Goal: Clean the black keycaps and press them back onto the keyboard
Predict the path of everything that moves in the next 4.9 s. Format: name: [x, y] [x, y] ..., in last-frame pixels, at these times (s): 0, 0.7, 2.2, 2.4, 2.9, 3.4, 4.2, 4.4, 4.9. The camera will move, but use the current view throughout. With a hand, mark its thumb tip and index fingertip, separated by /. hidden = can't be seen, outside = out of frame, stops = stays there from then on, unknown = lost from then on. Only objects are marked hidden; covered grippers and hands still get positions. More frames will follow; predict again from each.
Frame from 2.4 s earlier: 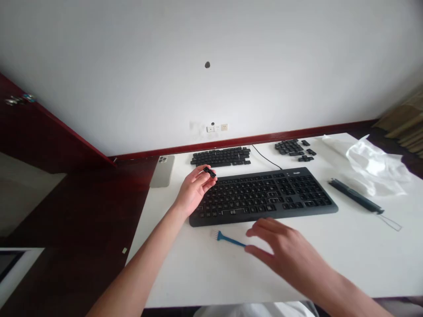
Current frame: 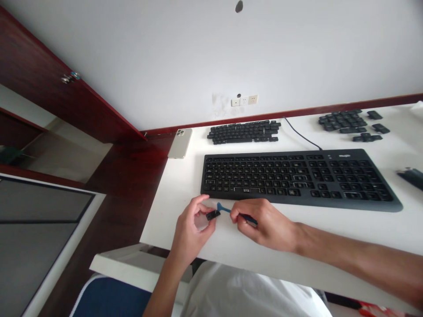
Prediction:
small blue cleaning brush: [231, 212] [231, 226] [236, 208] [230, 217] [232, 217] [225, 219] [230, 225] [229, 223] [225, 223]
left hand: [213, 219]/[209, 197] [212, 220]/[209, 191] [206, 218]/[207, 211] [207, 217]/[209, 214] [208, 216]/[208, 214] [206, 217]/[207, 215] [204, 216]/[207, 211] stops
right hand: [242, 222]/[237, 227] [241, 233]/[236, 241] [244, 214]/[237, 217] [236, 225]/[226, 227] [237, 223]/[227, 226] [234, 231]/[218, 228] [238, 235]/[230, 244] [236, 233]/[226, 239] [234, 234]/[220, 234]

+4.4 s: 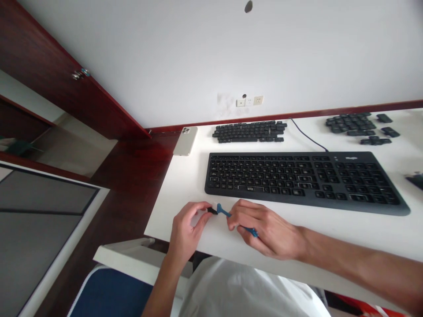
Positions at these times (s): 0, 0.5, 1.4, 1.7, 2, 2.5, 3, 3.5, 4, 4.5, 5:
small blue cleaning brush: [233, 218] [229, 218] [237, 200] [236, 212] [238, 232] [239, 226] [240, 226] [244, 224] [243, 225] [242, 219] [240, 217]
wide black keycap: [212, 210] [210, 210] [217, 208] [215, 208] [213, 207] [214, 210] [215, 207] [218, 207] [206, 180] [211, 178] [211, 178]
left hand: [207, 212]/[210, 208] [207, 211]/[210, 207] [210, 213]/[211, 210] [208, 212]/[211, 209] [205, 211]/[208, 211] [201, 215]/[209, 211] [214, 212]/[210, 211] [208, 209]/[227, 207] [206, 184]/[210, 177] [213, 179]/[212, 180] [212, 179]/[213, 181]
right hand: [239, 229]/[229, 234] [237, 230]/[224, 229] [243, 209]/[227, 207] [240, 219]/[230, 222] [245, 238]/[244, 250] [244, 233]/[244, 244] [246, 234]/[248, 244] [249, 228]/[253, 239] [247, 229]/[252, 241] [245, 225]/[249, 236] [244, 223]/[248, 233]

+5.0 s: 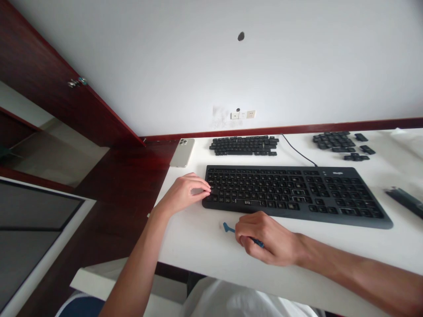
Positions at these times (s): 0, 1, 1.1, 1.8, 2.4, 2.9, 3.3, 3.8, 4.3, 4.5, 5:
small blue cleaning brush: [239, 233] [238, 197] [235, 189] [219, 185] [218, 187] [219, 190] [217, 191] [217, 194] [216, 191] [225, 181] [222, 228]
left hand: [210, 193]/[211, 195] [210, 193]/[212, 194] [210, 193]/[212, 194] [210, 191]/[211, 192] [209, 192]/[210, 195] [209, 192]/[210, 194] [207, 193]/[208, 195] [201, 195]/[206, 196] [193, 198]/[207, 193] [196, 195]/[206, 188] [198, 175]/[203, 174]
right hand: [244, 239]/[248, 250] [238, 209]/[232, 208] [231, 200]/[228, 199] [217, 193]/[211, 193] [216, 195]/[211, 196] [216, 195]/[211, 197] [219, 197]/[214, 202] [219, 201]/[217, 206] [219, 200]/[213, 202] [225, 189]/[217, 187] [224, 230]/[219, 239]

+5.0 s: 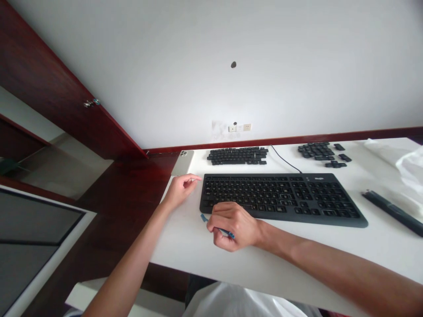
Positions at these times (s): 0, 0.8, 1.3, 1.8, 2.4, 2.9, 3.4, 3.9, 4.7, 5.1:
small blue cleaning brush: [215, 227] [214, 226] [216, 218] [238, 163] [236, 161] [235, 166] [243, 157] [235, 168] [234, 166] [239, 169]
black keycap: [210, 158] [208, 158] [202, 157] [208, 157] [213, 163] [213, 163] [216, 176] [221, 174] [220, 173] [219, 172]
left hand: [196, 182]/[201, 181] [208, 163]/[211, 158] [203, 159]/[203, 157] [209, 161]/[207, 151] [214, 167]/[207, 163] [213, 166]/[209, 161] [227, 180]/[226, 173] [226, 178]/[223, 160] [224, 175]/[216, 154] [222, 174]/[214, 153]
right hand: [217, 229]/[213, 237] [215, 230]/[214, 234] [217, 221]/[213, 226] [239, 164]/[231, 170] [239, 162]/[233, 172] [234, 165]/[231, 176] [240, 154]/[237, 157] [235, 168]/[230, 170] [235, 167]/[229, 168] [237, 169]/[233, 170]

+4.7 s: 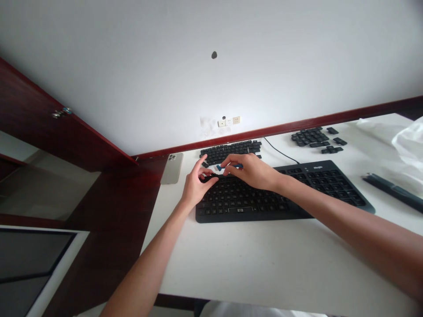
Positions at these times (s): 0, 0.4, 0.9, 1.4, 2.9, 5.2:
small blue cleaning brush: [227, 167] [233, 169] [231, 178] [247, 162] [249, 149] hidden
black keycap: [213, 175] [212, 174] [211, 172] [211, 171] [204, 185] hidden
left hand: [218, 178]/[206, 155] [215, 176]/[204, 154] [214, 175]/[207, 165] [213, 172]/[210, 167] [205, 189]/[208, 185] [199, 169]/[198, 167]
right hand: [229, 168]/[222, 169] [231, 169]/[227, 171] [228, 179]/[225, 181] [243, 165]/[242, 170] [247, 151]/[242, 153] unknown

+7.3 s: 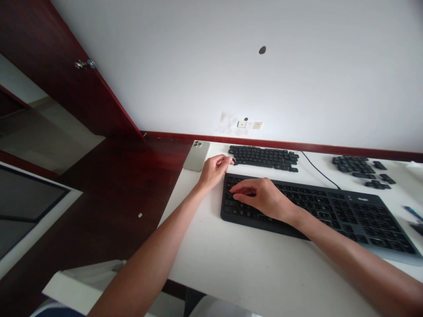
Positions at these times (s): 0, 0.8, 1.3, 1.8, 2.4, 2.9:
left hand: [232, 157]/[232, 166] [230, 157]/[232, 167] [230, 158]/[231, 167] [228, 157]/[229, 165] [226, 156]/[228, 155] [227, 147]/[225, 150]
right hand: [235, 196]/[230, 193] [233, 197]/[230, 203] [234, 197]/[231, 202] [237, 205]/[233, 210] [236, 207]/[232, 211] [239, 202]/[232, 207]

